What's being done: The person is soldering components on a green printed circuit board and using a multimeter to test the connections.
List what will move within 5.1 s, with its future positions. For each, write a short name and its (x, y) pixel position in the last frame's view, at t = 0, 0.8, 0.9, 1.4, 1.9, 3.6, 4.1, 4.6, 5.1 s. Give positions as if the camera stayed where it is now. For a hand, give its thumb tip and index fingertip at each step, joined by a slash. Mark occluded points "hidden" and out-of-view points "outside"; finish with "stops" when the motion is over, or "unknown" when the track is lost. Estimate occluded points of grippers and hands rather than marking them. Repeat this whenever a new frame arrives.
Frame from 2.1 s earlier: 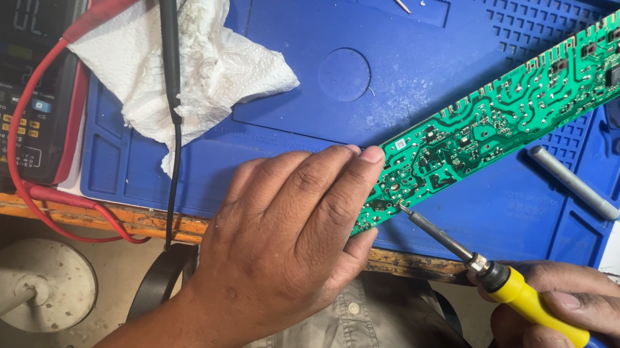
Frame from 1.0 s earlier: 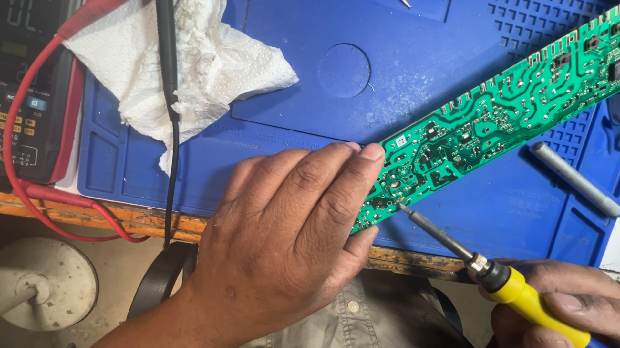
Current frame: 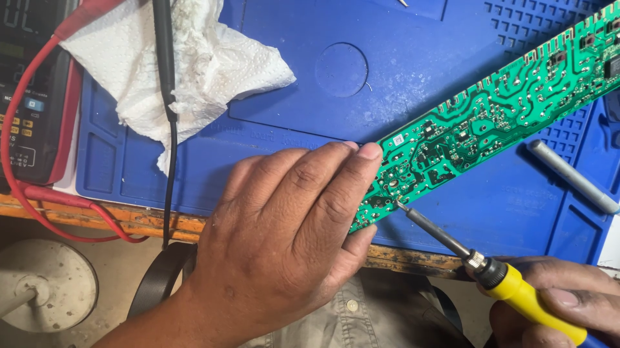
yellow and blue soldering iron: (515, 290) (548, 308) (547, 306) (541, 299) outside hidden hidden hidden hidden
bare green circuit board: (472, 128) (491, 116) (490, 108) (496, 107) stops
white paper towel: (178, 66) (178, 66) (178, 66) (220, 26) outside (266, 109) (255, 84) (241, 104) (241, 104)
red multimeter probe: (87, 11) (87, 11) (87, 11) (87, 11) (87, 11) (87, 11) (87, 11) (87, 11) outside
black multimeter probe: (163, 34) (163, 34) (163, 34) (163, 34) (163, 34) (163, 34) (163, 34) (163, 34) (203, 98)
left hand: (368, 213)/(369, 150) (373, 231)/(369, 174) (346, 258)/(356, 214) (152, 60)/(174, 62) outside (284, 177)/(277, 137) (259, 180)/(284, 131) outside outside
right hand: (558, 296)/(470, 281) outside/(599, 324) unknown

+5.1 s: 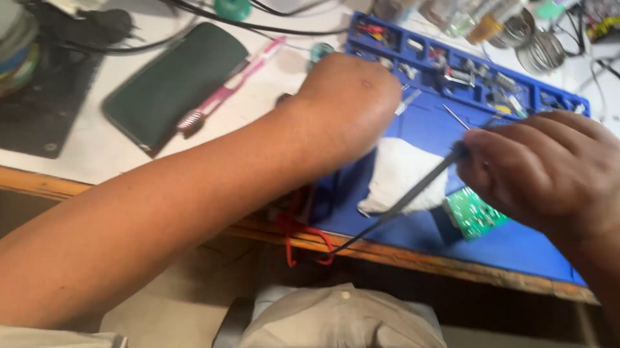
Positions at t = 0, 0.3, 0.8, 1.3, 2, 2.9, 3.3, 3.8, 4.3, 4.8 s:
red multimeter probe: (392, 98) (414, 85) (480, 322) (491, 296) (513, 238) (492, 228) (492, 234) stops
black multimeter probe: (436, 172) outside (572, 310) (549, 310) (546, 262) (547, 269) (551, 269) (548, 271) stops
left hand: (361, 110)/(366, 117) (381, 134)/(393, 100) (478, 343)/(498, 273) (488, 319)/(511, 252) (528, 260)/(530, 235) (515, 228)/(500, 212) (516, 232)/(501, 216) (513, 233)/(501, 216) stops
right hand: (456, 151)/(470, 146) (592, 244)/(615, 229) (557, 319)/(559, 291) (564, 317)/(555, 296) (532, 271)/(534, 241) (543, 276)/(543, 251) (540, 272)/(540, 248) (537, 275)/(539, 249) stops

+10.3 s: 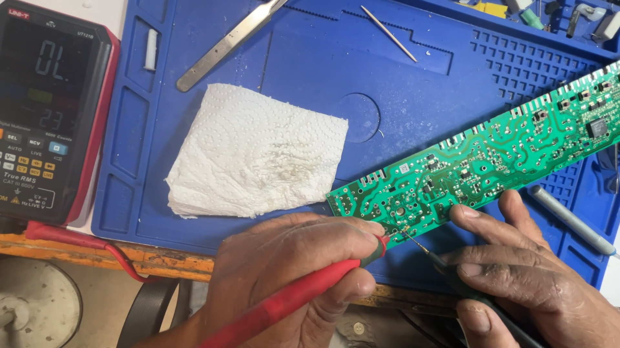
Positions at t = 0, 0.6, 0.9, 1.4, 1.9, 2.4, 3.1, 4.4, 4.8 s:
red multimeter probe: (325, 278) (334, 281) (340, 288) (385, 303) (400, 265) (403, 266) (402, 262) stops
left hand: (358, 284)/(365, 239) (368, 284)/(373, 243) (376, 292)/(377, 247) (401, 286)/(395, 272) (419, 302)/(405, 287) (432, 306)/(414, 286) (421, 303)/(406, 287) (411, 299)/(403, 284) (414, 312)/(401, 288)

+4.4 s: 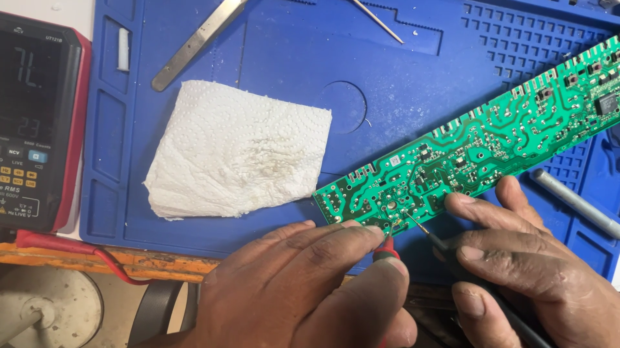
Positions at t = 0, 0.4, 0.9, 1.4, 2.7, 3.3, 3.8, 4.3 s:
red multimeter probe: (386, 256) (386, 256) (386, 257) (385, 257) (384, 255) (361, 319) (313, 264) (378, 283)
black multimeter probe: (484, 287) (475, 291) (482, 288) (476, 280) (491, 297) (491, 298) outside outside
left hand: (398, 296)/(385, 282) (402, 308)/(385, 285) (401, 306)/(385, 284) (402, 296)/(383, 287) (407, 297)/(387, 273) (411, 295)/(393, 266) (347, 268)/(350, 210) (363, 321)/(403, 275)
right hand: (470, 288)/(470, 253) (464, 294)/(461, 257) (460, 294)/(463, 250) (451, 300)/(456, 242) (467, 297)/(467, 266) (473, 298)/(469, 260) outside outside

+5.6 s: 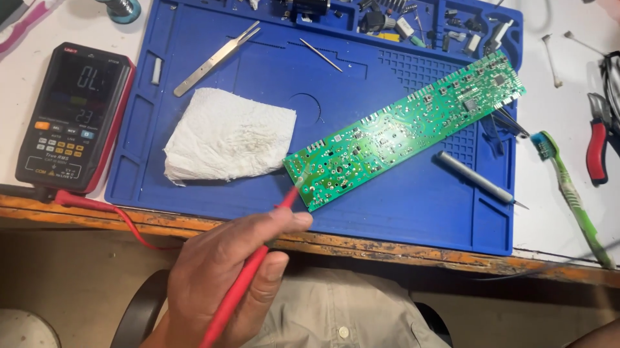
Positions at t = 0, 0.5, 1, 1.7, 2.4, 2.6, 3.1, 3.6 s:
red multimeter probe: (257, 256) (334, 271) (338, 300) (368, 297) (390, 275) (388, 269) stops
left hand: (282, 262)/(286, 218) (332, 309)/(344, 268) (374, 304)/(373, 268) (387, 304)/(383, 277) (395, 292)/(390, 285) (395, 283)/(390, 283) (391, 277)/(390, 278) (404, 287)/(393, 276)

